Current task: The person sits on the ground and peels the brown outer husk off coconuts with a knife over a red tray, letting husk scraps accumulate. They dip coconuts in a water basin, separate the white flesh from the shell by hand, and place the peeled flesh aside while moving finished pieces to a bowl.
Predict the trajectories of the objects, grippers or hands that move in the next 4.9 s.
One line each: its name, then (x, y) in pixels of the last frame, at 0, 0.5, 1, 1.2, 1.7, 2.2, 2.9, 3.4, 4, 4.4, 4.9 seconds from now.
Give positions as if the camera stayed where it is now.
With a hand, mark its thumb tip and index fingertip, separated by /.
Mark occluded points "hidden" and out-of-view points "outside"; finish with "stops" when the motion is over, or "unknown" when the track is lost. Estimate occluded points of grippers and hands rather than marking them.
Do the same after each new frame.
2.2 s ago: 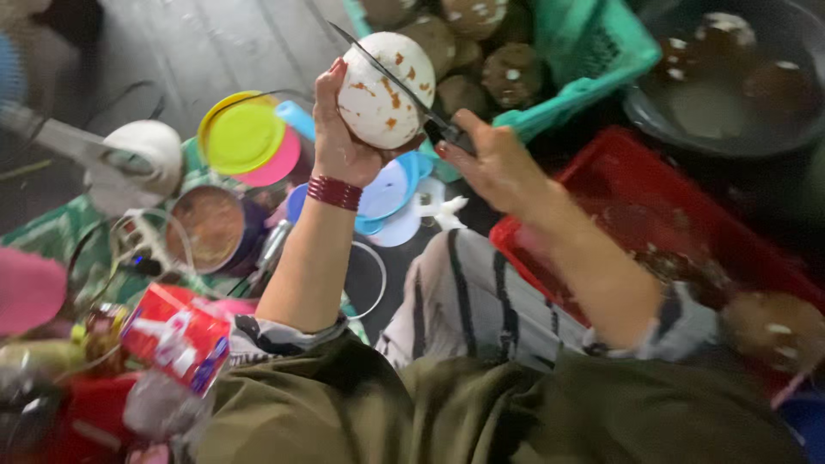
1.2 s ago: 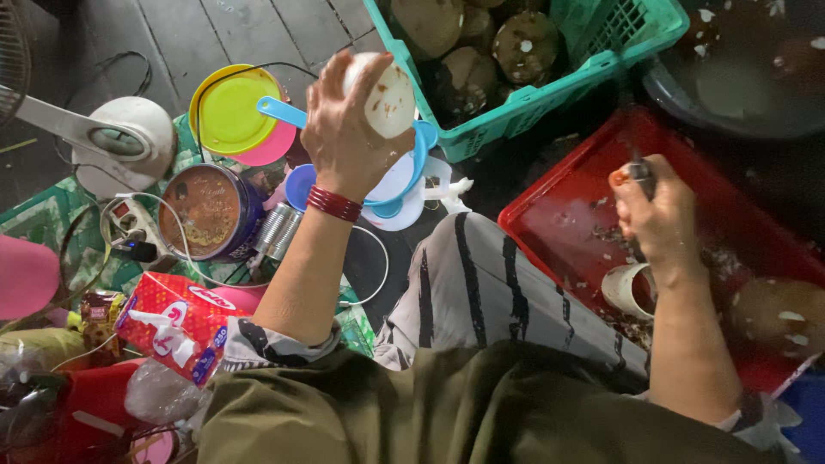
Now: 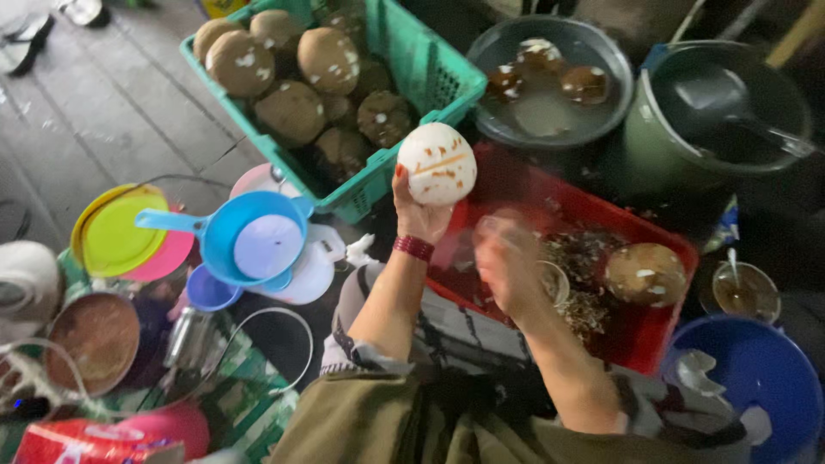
white peeled coconut: (436, 164) (457, 188) (460, 185) (468, 191) (478, 206) (526, 227) (531, 267) (531, 248) (514, 280) (593, 288) (741, 420)
large dark knife: (477, 194) (478, 187) (498, 204) (564, 208) (495, 206) (513, 214) (539, 224) stops
left hand: (397, 170)/(425, 146) (445, 186)/(466, 173) (442, 188)/(465, 171) (458, 195)/(470, 166) (473, 207)/(479, 178) (514, 210)/(528, 207) (480, 261)/(512, 252) (518, 234)/(540, 227) (533, 311)/(552, 277) (641, 333)/(651, 290) (556, 247)/(553, 217)
right hand: (480, 230)/(474, 238) (505, 230)/(519, 222) (519, 241)/(527, 260) (565, 244)/(554, 245) (516, 244)/(522, 244) (537, 270)/(552, 191) (655, 296)/(619, 256) (577, 276)/(572, 261) (594, 340)/(603, 294) (649, 325)/(645, 299) (769, 374)/(780, 370)

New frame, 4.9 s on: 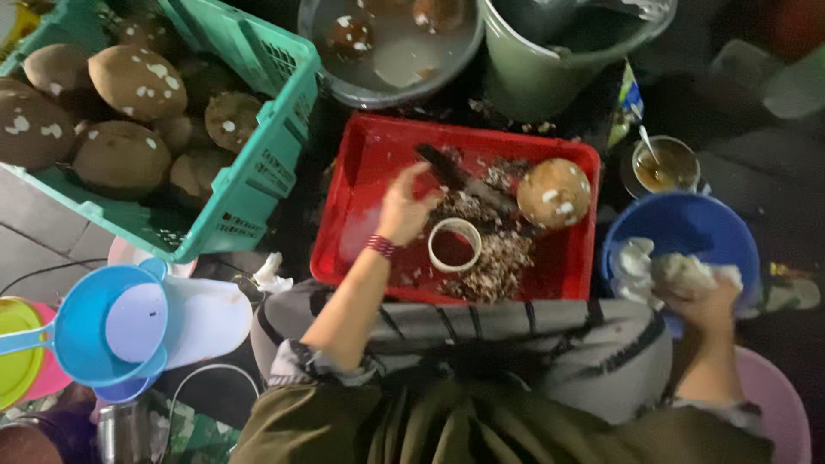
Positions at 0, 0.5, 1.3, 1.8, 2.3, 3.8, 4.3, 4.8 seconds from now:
white peeled coconut: (693, 277) (679, 281) (658, 287) stops
metal peeler: hidden hidden hidden hidden hidden (502, 205) (484, 166) (492, 157)
wet whole brown coconut: (349, 37) (349, 37) (356, 29) (374, 5) (383, 42) (426, 236) stops
small brown-skinned coconut piece: hidden hidden hidden hidden hidden (386, 47) (398, 50) outside
left hand: (440, 195)/(427, 163) (379, 70)/(374, 66) (367, 44)/outside outside (346, 46)/(353, 37) (409, 170)/(383, 143) (386, 45)/(391, 43) outside
right hand: (685, 243)/(696, 233) (382, 63)/(388, 59) (404, 34)/(408, 30) (411, 14)/outside (421, 95)/(417, 78) (507, 237)/(502, 191) (489, 187)/(498, 169) (488, 174)/(475, 172)

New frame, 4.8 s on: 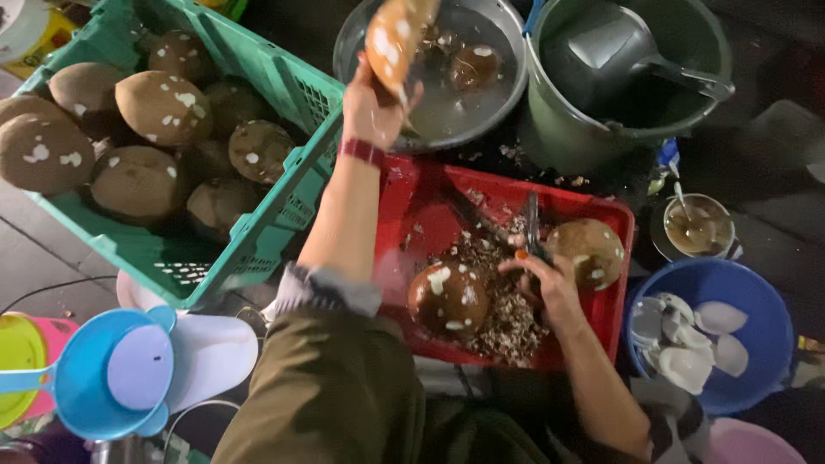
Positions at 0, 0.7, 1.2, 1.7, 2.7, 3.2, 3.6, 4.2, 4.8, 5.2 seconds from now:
metal peeler: (532, 232) (508, 272) (481, 268) (491, 267) (510, 265) (502, 273) (495, 280) (485, 298) (475, 318) (502, 285)
small brown-skinned coconut piece: (397, 39) (454, 347) (450, 334) (454, 325) (470, 345) (465, 317) (473, 326) (474, 338) (468, 348) (470, 339)
left hand: (361, 49)/(388, 36) (423, 333)/(418, 291) (457, 354)/(444, 278) (474, 350)/(466, 281) (483, 367)/(453, 282) (477, 335)/(457, 275) (482, 355)/(456, 291) (494, 360)/(456, 284) (482, 356)/(469, 300) (478, 354)/(462, 297)
right hand: (527, 251)/(511, 244) (496, 311)/(489, 287) (486, 297)/(477, 276) (479, 307)/(484, 283) (507, 293)/(498, 280) (479, 315)/(473, 302) (477, 291)/(478, 296) (475, 293)/(476, 284) (482, 323)/(482, 300) (498, 307)/(487, 302)

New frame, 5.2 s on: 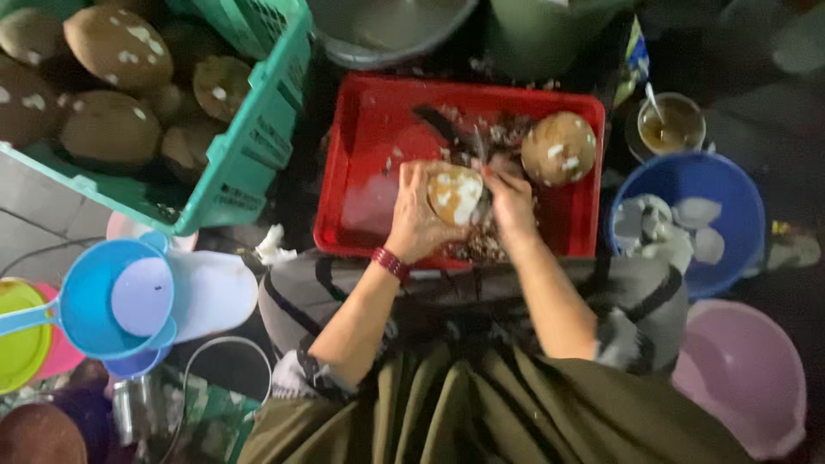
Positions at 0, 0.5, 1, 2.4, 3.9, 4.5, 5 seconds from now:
left hand: (466, 227)/(445, 170) (456, 226)/(432, 168) (470, 219)/(443, 166) (471, 230)/(460, 167) (472, 199)/(449, 152) (483, 212)/(452, 144) (442, 234)/(452, 157)
right hand: (481, 182)/(471, 183) (474, 179)/(470, 166) (472, 175)/(469, 158) (486, 169)/(479, 158) (457, 188)/(454, 167) (486, 194)/(487, 170) (485, 163)/(479, 156)

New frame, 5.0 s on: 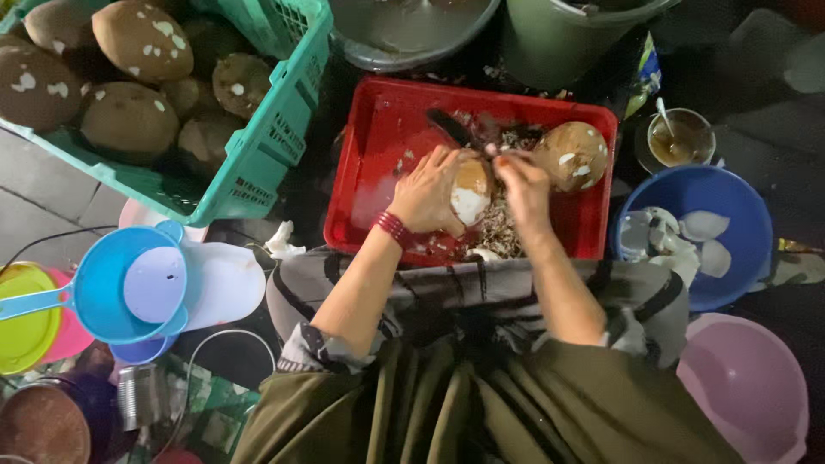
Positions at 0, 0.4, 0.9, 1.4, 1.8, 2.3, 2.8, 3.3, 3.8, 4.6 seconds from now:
metal peeler: (491, 155) (493, 150) (481, 159) (482, 157) (482, 162) (483, 167) (483, 171) (480, 171) (476, 171) (512, 162)
small brown-skinned coconut piece: (469, 191) (468, 184) (464, 186) (457, 186) (449, 181) (446, 181) (469, 206) (464, 208) (460, 211) (427, 169)
left hand: (452, 235)/(465, 158) (473, 223)/(470, 164) (476, 221)/(459, 152) (470, 220)/(453, 163) (464, 203)/(447, 151) (471, 206)/(450, 151) (475, 241)/(459, 170) (474, 246)/(452, 175) (474, 240)/(444, 173) (462, 195)/(411, 145)
right hand: (499, 165)/(492, 158) (488, 163)/(482, 154) (491, 172)/(487, 158) (480, 180)/(480, 158) (446, 194)/(454, 162) (452, 178)/(453, 166) (497, 190)/(488, 187) (461, 190)/(464, 184) (476, 176)/(470, 176) (516, 172)/(513, 180)

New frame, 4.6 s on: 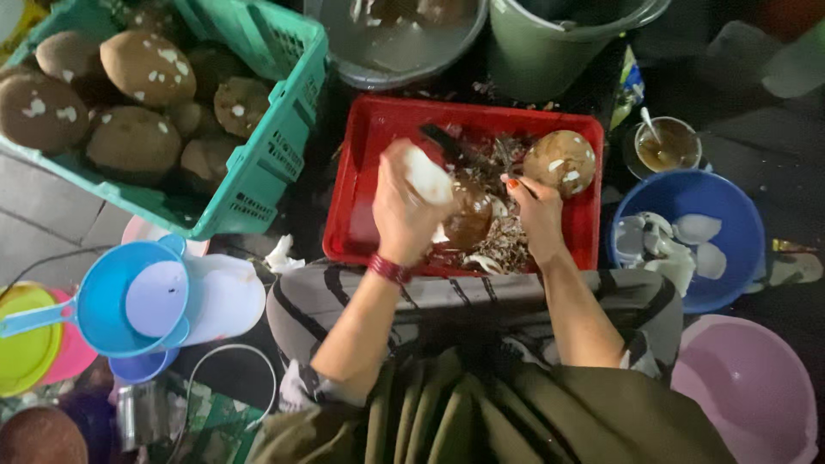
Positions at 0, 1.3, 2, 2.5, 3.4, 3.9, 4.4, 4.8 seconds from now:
metal peeler: (505, 168) (520, 162) (510, 147) (515, 104) (497, 169) (499, 169) (443, 208) (485, 166)
small brown-skinned coconut piece: (423, 175) (386, 162) stops
large cracked brown-skinned coconut piece: hidden hidden (412, 4) (454, 109) (472, 208) (468, 202) (463, 196) (462, 196)
left hand: (457, 198)/(406, 152) (412, 52)/(407, 34) outside (401, 111)/(427, 102) (488, 242)/(468, 171) (479, 238)/(451, 180) (473, 221)/(451, 173) (475, 232)/(452, 170)
right hand: (509, 176)/(507, 185) (525, 175)/(528, 171) (520, 164)/(512, 165) (519, 110)/(509, 99) (509, 183)/(500, 175) (495, 193)/(484, 181) (473, 206)/(475, 205) (475, 183)/(471, 172)

